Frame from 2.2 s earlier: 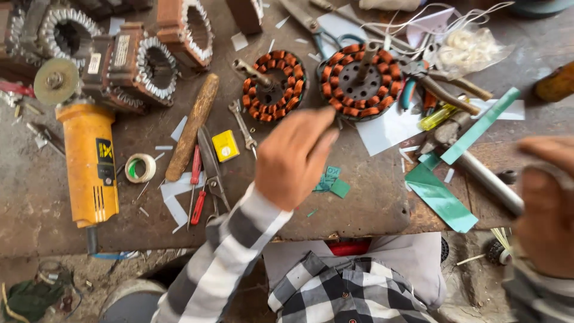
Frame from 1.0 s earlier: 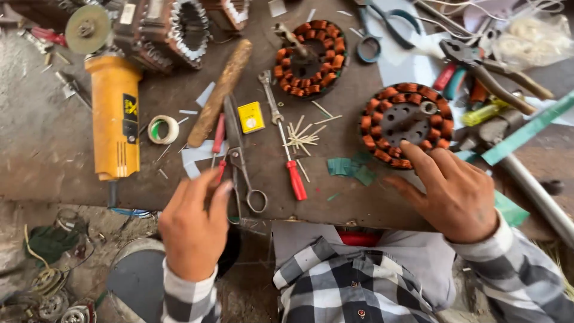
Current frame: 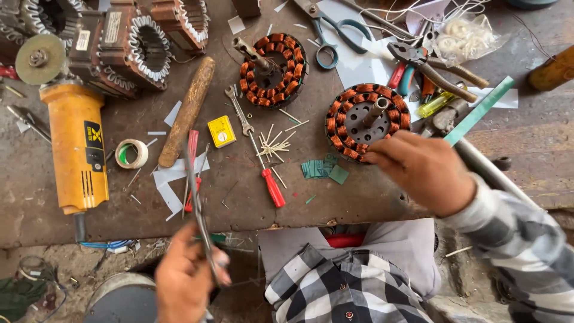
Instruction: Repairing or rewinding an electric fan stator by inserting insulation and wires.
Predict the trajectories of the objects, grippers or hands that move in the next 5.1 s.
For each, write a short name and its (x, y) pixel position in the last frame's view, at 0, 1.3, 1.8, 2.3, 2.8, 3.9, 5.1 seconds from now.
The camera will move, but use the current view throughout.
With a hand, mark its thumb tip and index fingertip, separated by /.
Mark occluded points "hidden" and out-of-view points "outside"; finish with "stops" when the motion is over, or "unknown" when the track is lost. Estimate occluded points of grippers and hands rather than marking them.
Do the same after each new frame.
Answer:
copper-wound fan stator: (368, 122) (368, 122) (369, 127) (392, 139) (379, 154) stops
large steel scissors: (198, 211) (223, 240) (179, 162) (188, 165) stops
pile of green paper pieces: (323, 169) (323, 169) (323, 169) (325, 156) (316, 162) stops
left hand: (225, 256)/(207, 224) (244, 245)/(238, 226) (201, 206)/(179, 183) (330, 188)/(335, 175) (378, 207)/(380, 191) (352, 232)/(350, 226) (365, 227)/(367, 224)
right hand: (370, 164)/(374, 146) (518, 98)/(523, 67) (360, 123)/(358, 104) (378, 136)/(383, 133) (386, 195)/(386, 140) (421, 191)/(425, 172) (378, 206)/(379, 192)

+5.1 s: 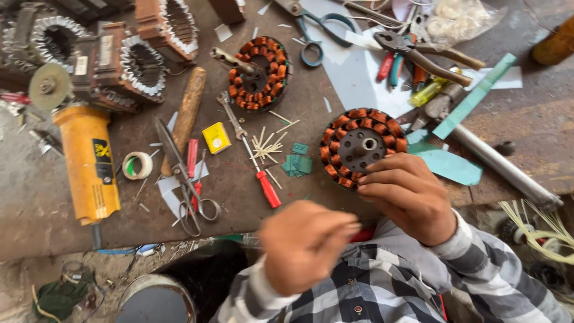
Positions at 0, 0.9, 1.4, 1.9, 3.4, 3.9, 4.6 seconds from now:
thin white insulation sleeve: hidden hidden (297, 180) (307, 199) (321, 197) (349, 195) (358, 184)
left hand: (343, 222)/(343, 219) (249, 127)/(245, 111) (305, 185)/(300, 171) (311, 203)/(307, 191) (323, 199)/(316, 192) (350, 200)/(346, 188) (293, 130)/(293, 122)
right hand: (366, 200)/(363, 186) (343, 191)/(343, 179) (346, 192)/(344, 181) (347, 197)/(341, 188) (347, 203)/(347, 182) (352, 198)/(362, 186) (400, 196)/(393, 157)

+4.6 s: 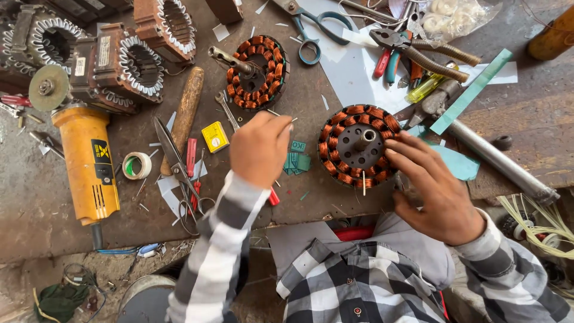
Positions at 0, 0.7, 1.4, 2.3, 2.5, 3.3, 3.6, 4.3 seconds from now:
thin white insulation sleeve: hidden hidden hidden hidden hidden (349, 240) (353, 224) hidden
left hand: (290, 127)/(290, 119) (287, 119)/(284, 120) (286, 209)/(284, 199) (366, 223)/(363, 208) (338, 270)/(325, 261) (353, 252)/(344, 240) (359, 230)/(347, 220) (379, 186)/(376, 173)
right hand: (398, 193)/(390, 153) (380, 187)/(374, 171) (372, 197)/(361, 185) (374, 210)/(374, 192) (363, 207)/(362, 197) (360, 217)/(354, 202) (362, 208)/(357, 193) (385, 193)/(397, 188)

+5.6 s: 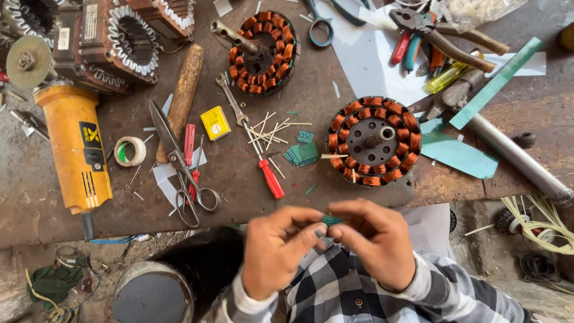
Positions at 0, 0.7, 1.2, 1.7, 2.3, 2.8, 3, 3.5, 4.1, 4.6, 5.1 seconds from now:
large steel scissors: (177, 161) (177, 159) (174, 153) (356, 245) (361, 237) (221, 192) (175, 165) (179, 158) stops
small green insulation paper piece: (331, 220) (336, 227) (354, 212) (384, 198) (383, 196) (369, 218) (365, 223) (352, 225) (344, 225) (338, 224) (337, 210)
left hand: (301, 216)/(301, 206) (199, 200)/(170, 178) (194, 192)/(173, 175) (354, 277)/(332, 237) (359, 272)/(348, 233) (260, 226)/(208, 202) (200, 190)/(160, 185) (346, 246)/(358, 224) (351, 229)/(346, 210) (344, 232)/(338, 219) (339, 226)/(335, 218)
right hand: (337, 233)/(338, 204) (344, 233)/(339, 221) (364, 218)/(361, 197) (390, 207)/(391, 192) (392, 206)/(395, 191) (382, 220)/(382, 211) (369, 231)/(368, 218) (358, 237)/(352, 207) (361, 235)/(361, 197) (376, 193)/(389, 160) (367, 192)/(384, 164)

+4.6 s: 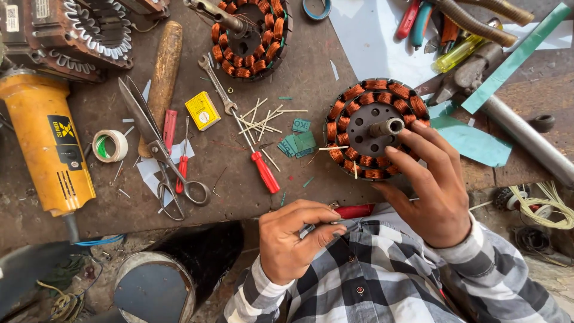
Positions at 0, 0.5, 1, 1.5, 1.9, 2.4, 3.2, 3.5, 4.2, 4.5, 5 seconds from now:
small green insulation paper piece: (335, 222) (334, 207) (333, 191) (356, 169) (357, 166) (352, 159) (354, 160) (355, 161) hidden hidden hidden
left hand: (342, 230)/(335, 216) (337, 223)/(331, 214) (330, 198)/(325, 187) (353, 174)/(346, 167) (353, 170)/(349, 161) (354, 164)/(344, 156) (353, 164)/(348, 158) (354, 166)/(347, 161) (346, 179)/(352, 162) (355, 183)/(352, 162) (353, 193)/(351, 166)
right hand: (376, 183)/(391, 149) (367, 184)/(386, 155) (357, 174)/(360, 165) (372, 172)/(374, 159) (373, 181)/(382, 161) (355, 178)/(361, 154) (355, 175)/(367, 158) (356, 176)/(366, 156) (355, 185)/(361, 157) (359, 178)/(360, 158) (360, 185)/(361, 158)

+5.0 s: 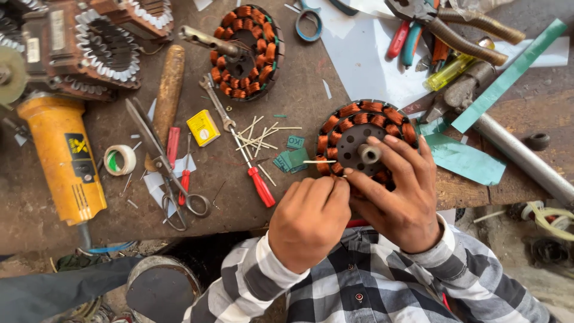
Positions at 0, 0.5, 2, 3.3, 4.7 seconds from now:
large steel scissors: (162, 165) (162, 165) (162, 165) (359, 246) (167, 165)
small green insulation paper piece: hidden hidden (323, 241) (385, 207) hidden
left hand: (342, 204)/(340, 179) (296, 167)/(291, 150) (313, 248)/(308, 236) (361, 287)/(344, 246) (342, 258)/(344, 231)
right hand: (352, 196)/(350, 171) (378, 205)/(369, 180) (333, 250)/(330, 234) (392, 214)/(396, 199) (356, 242)/(358, 211)

